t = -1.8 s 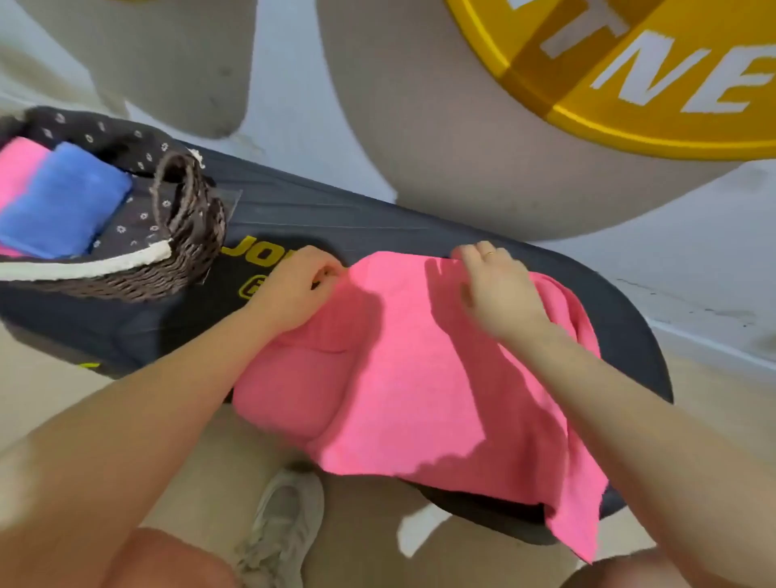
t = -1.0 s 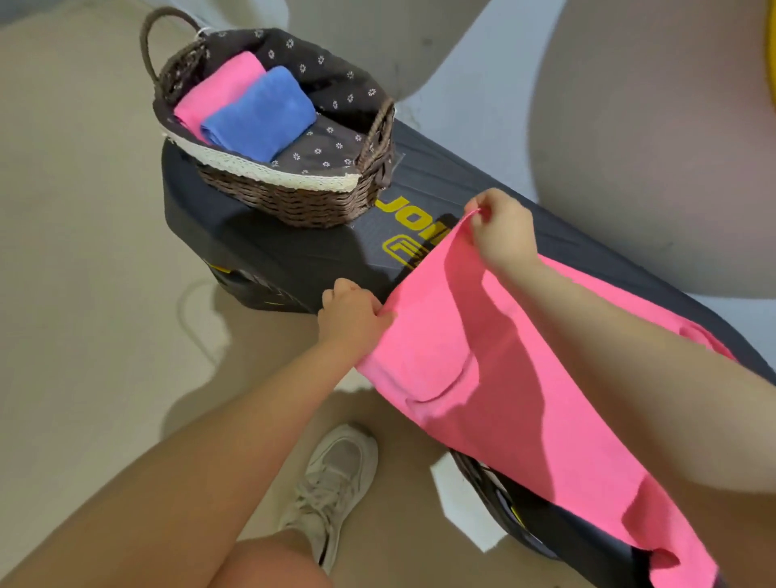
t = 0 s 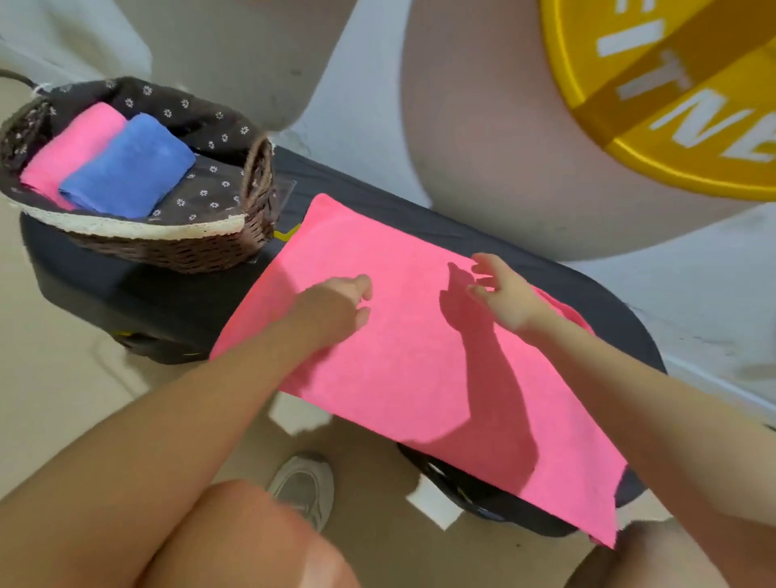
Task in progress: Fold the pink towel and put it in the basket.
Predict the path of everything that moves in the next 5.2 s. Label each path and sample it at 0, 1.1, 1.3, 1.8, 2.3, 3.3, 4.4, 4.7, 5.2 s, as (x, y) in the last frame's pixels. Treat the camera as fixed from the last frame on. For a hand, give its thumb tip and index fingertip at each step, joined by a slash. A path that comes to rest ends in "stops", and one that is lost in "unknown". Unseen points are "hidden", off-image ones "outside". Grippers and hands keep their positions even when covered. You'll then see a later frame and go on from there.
pink towel: (424, 352) (436, 328) (429, 322) (440, 316) (461, 354) (478, 338) (364, 338) (356, 330) (348, 330)
left hand: (365, 305)/(363, 294) (544, 404)/(565, 327) (546, 406)/(569, 328) (556, 409)/(581, 339) (654, 488)/(679, 482) (543, 394)/(534, 335) (263, 317)/(259, 327) (254, 307)/(256, 316) (234, 306)/(231, 315)
right hand: (468, 289)/(471, 260) (660, 329)/(653, 322) (661, 361)/(666, 354) (651, 459)/(659, 449) (672, 390)/(659, 387) (574, 275)/(589, 283) (349, 220)/(343, 215) (352, 199)/(343, 201) (327, 199)/(326, 203)

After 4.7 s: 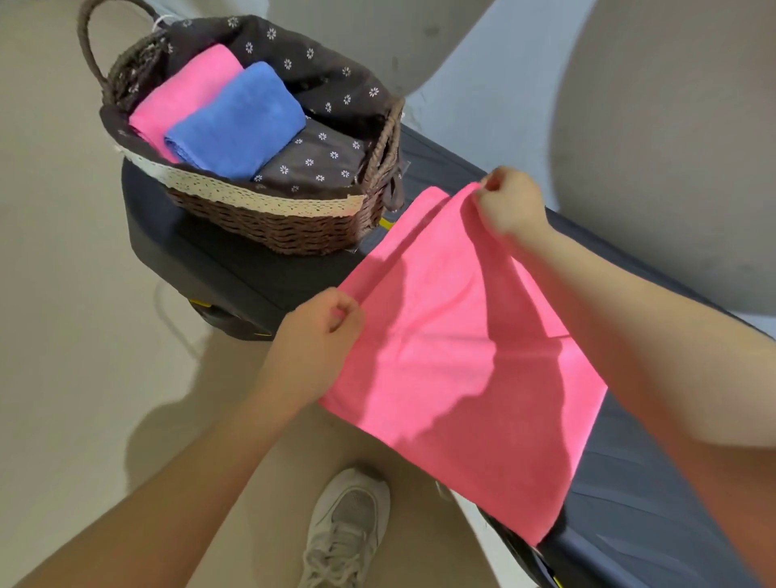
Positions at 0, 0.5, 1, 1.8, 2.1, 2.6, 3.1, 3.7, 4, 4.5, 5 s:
pink towel: (467, 358) (452, 352) (466, 351) (489, 351) (520, 329) (537, 325) (549, 325) (536, 336) (540, 337) (542, 338) (544, 327)
left hand: (357, 309)/(358, 321) (329, 300)/(324, 309) (430, 241)/(432, 239) (518, 207)/(508, 207) (529, 184)/(530, 173) (457, 268)/(455, 227) (438, 314)/(405, 316) (410, 309)/(394, 315) (441, 401)/(422, 366) (472, 396)/(448, 362) (547, 420)/(560, 410)
right hand: (486, 192)/(472, 193) (450, 187)/(444, 192) (533, 231)/(540, 232) (689, 294)/(676, 291) (726, 276)/(708, 261) (691, 382)/(681, 366) (564, 476)/(601, 443) (588, 499)/(598, 503) (563, 513)/(589, 504) (599, 506)/(586, 495) (623, 471)/(618, 451)

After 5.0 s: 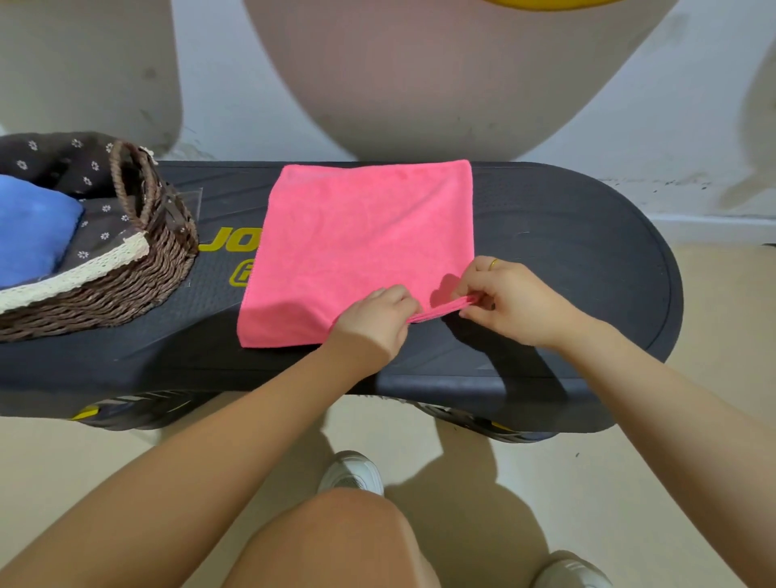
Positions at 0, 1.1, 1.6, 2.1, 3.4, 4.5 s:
pink towel: (364, 249) (388, 243) (399, 244) (398, 235) (392, 233) (341, 230)
left hand: (403, 313)/(415, 302) (289, 199)/(293, 208) (302, 190)/(292, 196) (293, 185)/(287, 157) (421, 237)/(411, 194) (308, 203)/(307, 191)
right hand: (459, 312)/(450, 300) (488, 220)/(489, 222) (491, 186)/(493, 189) (493, 170)/(508, 164) (501, 208)/(499, 212) (339, 187)/(337, 177)

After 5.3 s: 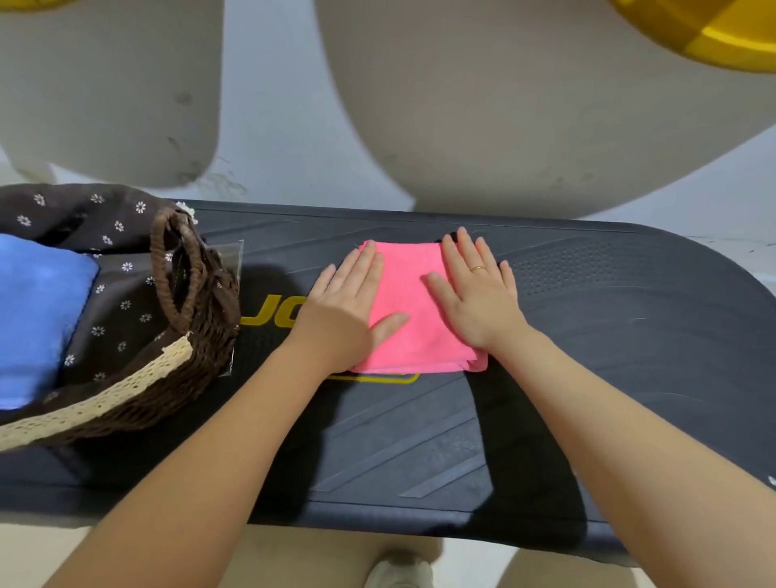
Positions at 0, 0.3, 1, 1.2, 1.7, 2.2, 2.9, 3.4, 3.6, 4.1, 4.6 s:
pink towel: (410, 308) (412, 308) (422, 305) (405, 302) (370, 295) (369, 299) (372, 287) (370, 282) (316, 249) (45, 263) (98, 302)
left hand: (405, 314)/(378, 257) (416, 323)/(378, 245) (443, 337)/(430, 286) (387, 263)/(416, 289) (350, 297)/(349, 271) (384, 317)/(347, 252) (366, 331)/(348, 246) (371, 335)/(351, 204) (297, 317)/(264, 213) outside (67, 395)/outside
right hand: (424, 273)/(445, 232) (433, 305)/(447, 252) (469, 307)/(465, 290) (460, 300)/(436, 280) (399, 299)/(371, 264) (379, 248)/(388, 225) (356, 318)/(398, 296) (363, 316)/(376, 290) (306, 289)/(287, 230) (5, 237)/outside (74, 237)/(72, 211)

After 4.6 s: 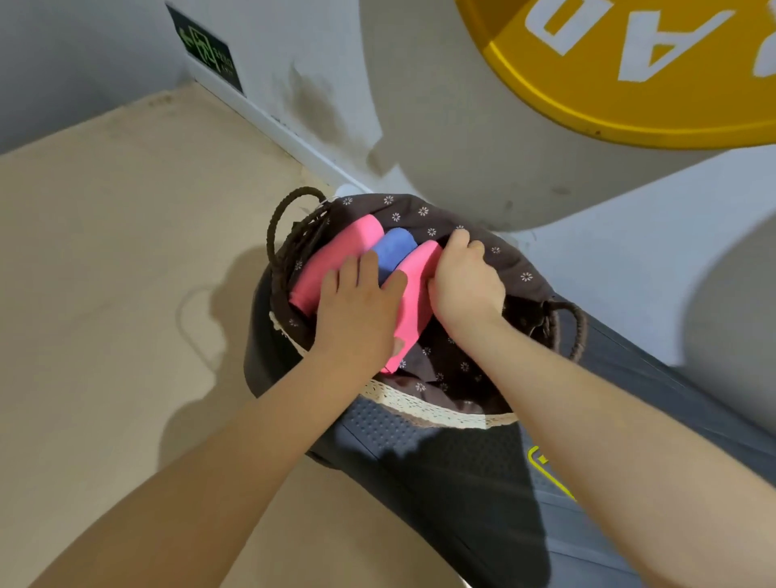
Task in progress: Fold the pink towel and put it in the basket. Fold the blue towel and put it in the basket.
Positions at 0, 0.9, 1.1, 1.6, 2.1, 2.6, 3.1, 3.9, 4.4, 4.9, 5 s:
pink towel: (412, 301) (459, 299) (434, 321) stops
left hand: (387, 368)/(376, 300) (521, 328)/(474, 282) (656, 343)/(631, 312) unknown
right hand: (454, 263)/(459, 242) (509, 309)/(548, 350) (718, 393)/(708, 400) unknown

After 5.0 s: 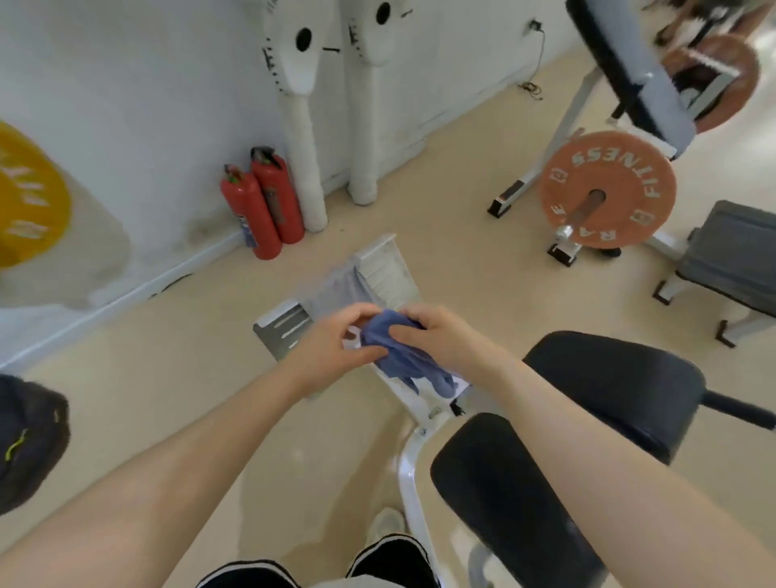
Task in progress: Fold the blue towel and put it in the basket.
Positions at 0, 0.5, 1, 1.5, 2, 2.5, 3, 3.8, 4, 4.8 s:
blue towel: (403, 348) (23, 489) outside outside outside outside outside outside outside outside
left hand: (393, 352)/(394, 320) outside outside outside outside outside outside outside outside outside
right hand: (392, 328)/(405, 345) outside outside outside outside outside outside outside outside outside

